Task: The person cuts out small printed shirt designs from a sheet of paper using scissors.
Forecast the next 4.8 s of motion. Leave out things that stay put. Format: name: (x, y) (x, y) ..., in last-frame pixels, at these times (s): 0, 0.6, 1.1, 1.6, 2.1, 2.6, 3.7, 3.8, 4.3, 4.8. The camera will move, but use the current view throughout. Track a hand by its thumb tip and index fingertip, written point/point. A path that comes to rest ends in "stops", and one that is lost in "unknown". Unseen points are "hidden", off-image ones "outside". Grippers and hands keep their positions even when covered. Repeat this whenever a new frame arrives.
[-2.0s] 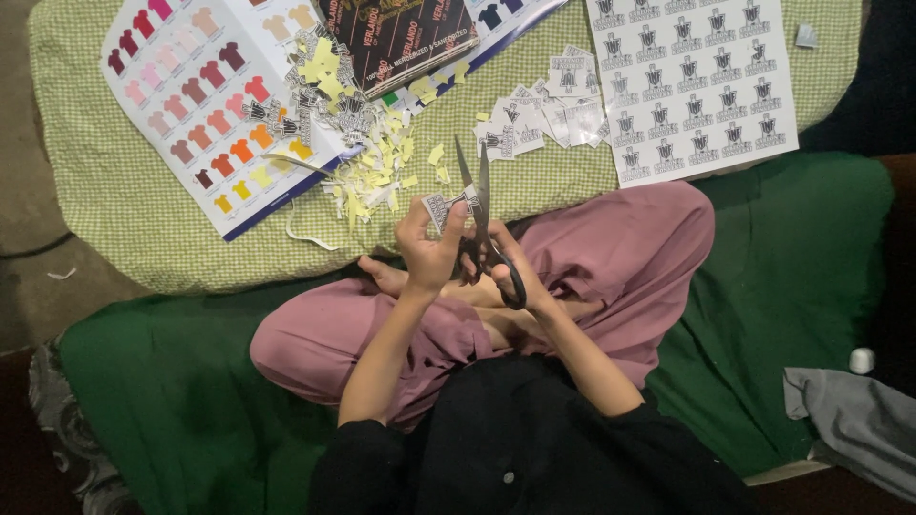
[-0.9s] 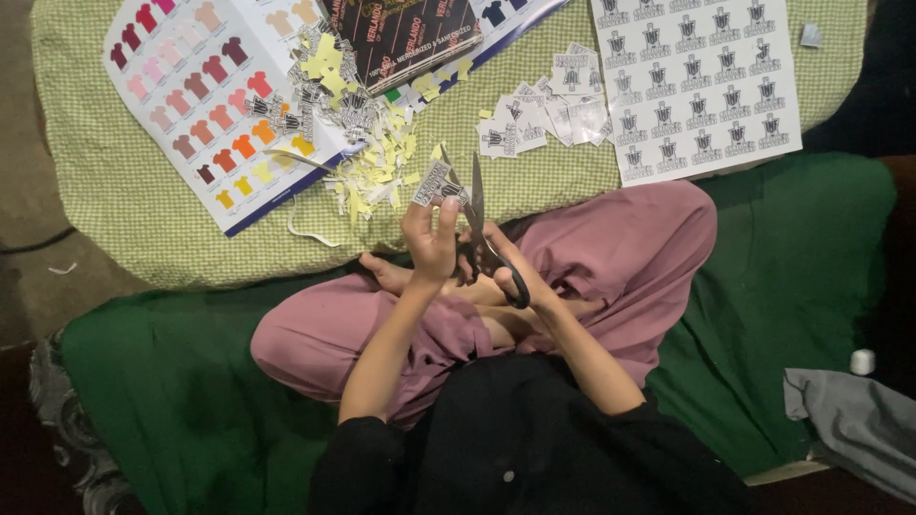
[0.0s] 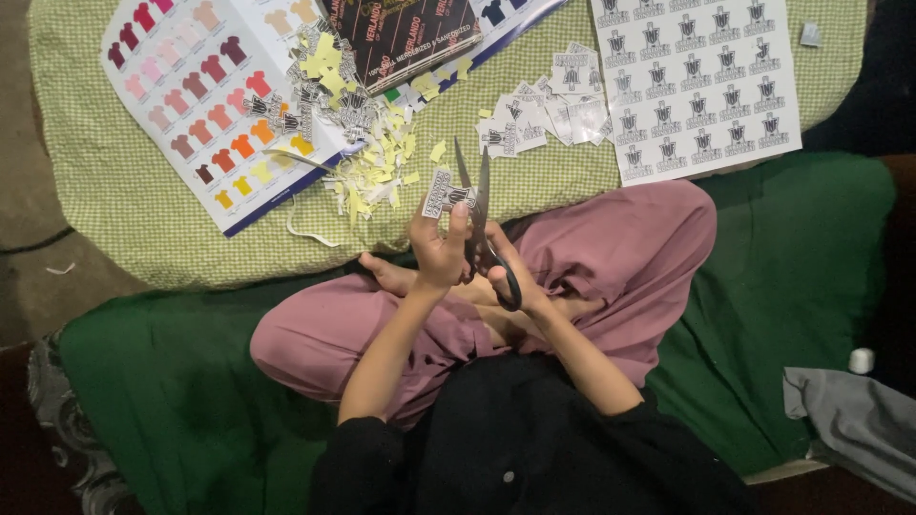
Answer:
small printed paper cutout: (447, 195) (443, 186) (447, 183) (445, 184) (446, 185) (446, 184) (450, 206) (451, 208) stops
left hand: (465, 205)/(467, 209) (458, 200)/(449, 208) (455, 198)/(450, 209) (454, 201)/(449, 212) (454, 203)/(446, 216) (454, 200)/(445, 220) (461, 202)/(457, 203) (464, 202)/(460, 206) stops

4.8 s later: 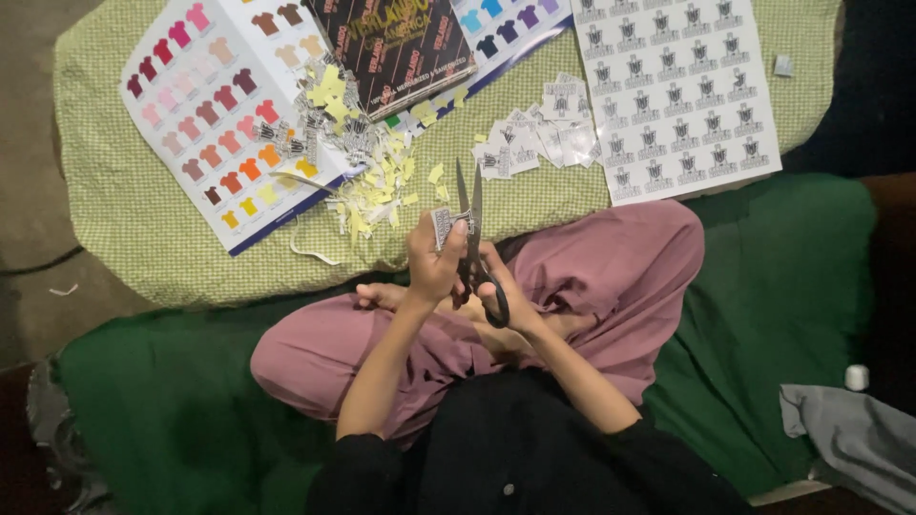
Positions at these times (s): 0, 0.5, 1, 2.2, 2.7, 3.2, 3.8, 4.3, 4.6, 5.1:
black-handled scissors: (474, 248) (476, 238) (533, 195) (539, 185) (544, 181) (547, 181) (547, 182) (531, 176) (507, 174) (484, 219)
small printed paper cutout: (451, 227) (453, 216) (480, 202) (488, 193) (490, 199) (495, 206) (496, 195) (482, 208) (473, 205) (450, 198)
left hand: (460, 216)/(457, 227) (464, 209)/(462, 224) (487, 209)/(479, 200) (478, 194)/(473, 204) (486, 203)/(475, 207) (482, 204)/(480, 207) (485, 201)/(482, 200) (486, 215)/(474, 209) (476, 200)/(474, 204) (449, 184)/(455, 195)
right hand: (484, 298)/(452, 257) (479, 288)/(458, 241) (494, 211)/(518, 188) (498, 204)/(521, 188) (505, 196)/(528, 181) (509, 195)/(533, 180) (508, 195)/(534, 181) (494, 201)/(517, 179) (482, 198)/(501, 165) (468, 258)/(469, 221)

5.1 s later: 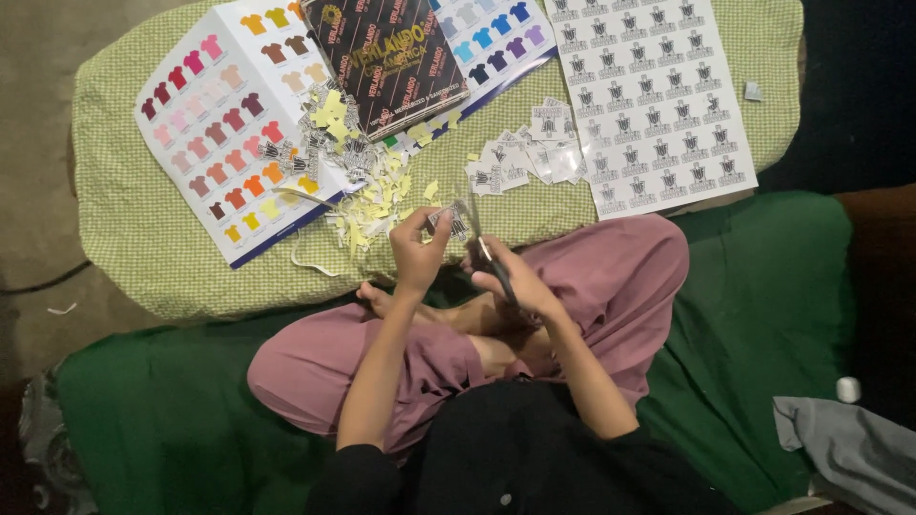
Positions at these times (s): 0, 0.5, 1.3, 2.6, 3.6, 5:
small printed paper cutout: (448, 222) (452, 230) (454, 232) (457, 237) (469, 235) (453, 242)
left hand: (446, 209)/(452, 219) (454, 218)/(456, 227) (455, 220)/(455, 230) (461, 223)/(462, 233) (463, 230)/(465, 244) (455, 229)/(458, 236)
right hand: (465, 280)/(466, 245) (472, 281)/(464, 255) (477, 283)/(464, 258) (477, 281)/(462, 257) (481, 279)/(467, 238) (486, 289)/(466, 265)

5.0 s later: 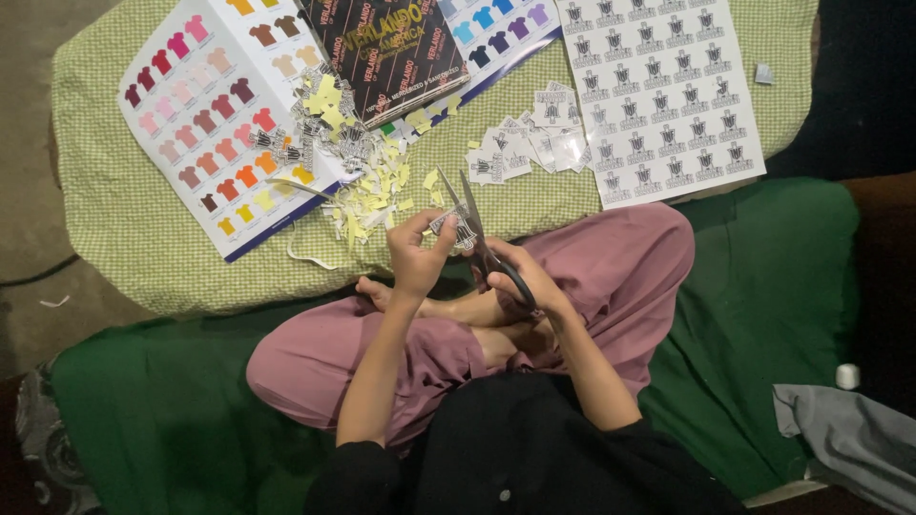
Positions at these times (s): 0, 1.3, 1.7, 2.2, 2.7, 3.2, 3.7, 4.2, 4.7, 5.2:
left hand: (454, 216)/(457, 222) (467, 225)/(465, 244) (460, 220)/(461, 236) (452, 217)/(453, 222) (463, 223)/(461, 232) (464, 224)/(462, 234) (459, 223)/(459, 234) (458, 221)/(457, 227) (441, 222)/(441, 240) (452, 226)/(456, 239)
right hand: (486, 277)/(466, 252) (480, 284)/(458, 256) (476, 284)/(455, 253) (473, 278)/(455, 259) (479, 283)/(454, 241) (480, 293)/(453, 261) (485, 285)/(457, 261) (484, 286)/(458, 263) (481, 289)/(457, 268) (480, 300)/(447, 267)

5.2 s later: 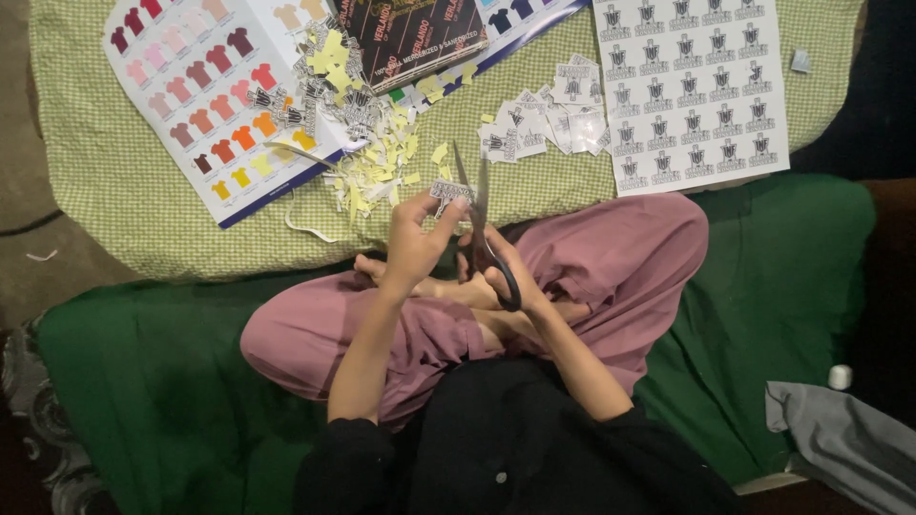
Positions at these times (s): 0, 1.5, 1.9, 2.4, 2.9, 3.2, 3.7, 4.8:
small printed paper cutout: (451, 197) (453, 206) (448, 207) (465, 214) (461, 215) (465, 215) (465, 215) (453, 222)
left hand: (463, 199)/(466, 214) (469, 207)/(469, 215) (464, 213)/(462, 215) (476, 205)/(476, 216) (467, 202)/(471, 219) (472, 204)/(474, 223) (473, 204)/(474, 227) (471, 211)/(463, 236)
right hand: (488, 280)/(454, 242) (497, 281)/(457, 254) (498, 281)/(461, 255) (498, 282)/(456, 242) (499, 279)/(449, 232) (495, 279)/(446, 228) (492, 279)/(447, 227) (504, 293)/(459, 255)

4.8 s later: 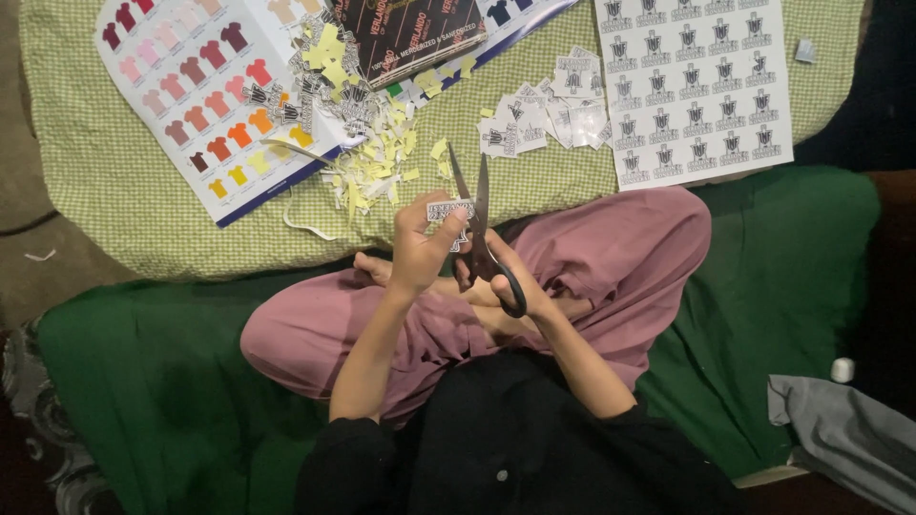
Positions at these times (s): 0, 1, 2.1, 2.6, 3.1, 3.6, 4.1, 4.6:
small printed paper cutout: (451, 219) (454, 219) (464, 216) (447, 188) (442, 192) (443, 194) (445, 195) (449, 185)
left hand: (469, 207)/(461, 233) (470, 207)/(459, 232) (473, 206)/(465, 227) (445, 186)/(443, 199) (455, 193)/(458, 191) (454, 198)/(457, 190) (457, 194)/(457, 190) (462, 198)/(457, 181)
right hand: (503, 291)/(457, 252) (504, 283)/(457, 248) (501, 275)/(452, 215) (488, 268)/(453, 239) (487, 285)/(442, 222) (493, 282)/(447, 237) (488, 284)/(450, 240) (497, 280)/(454, 245)

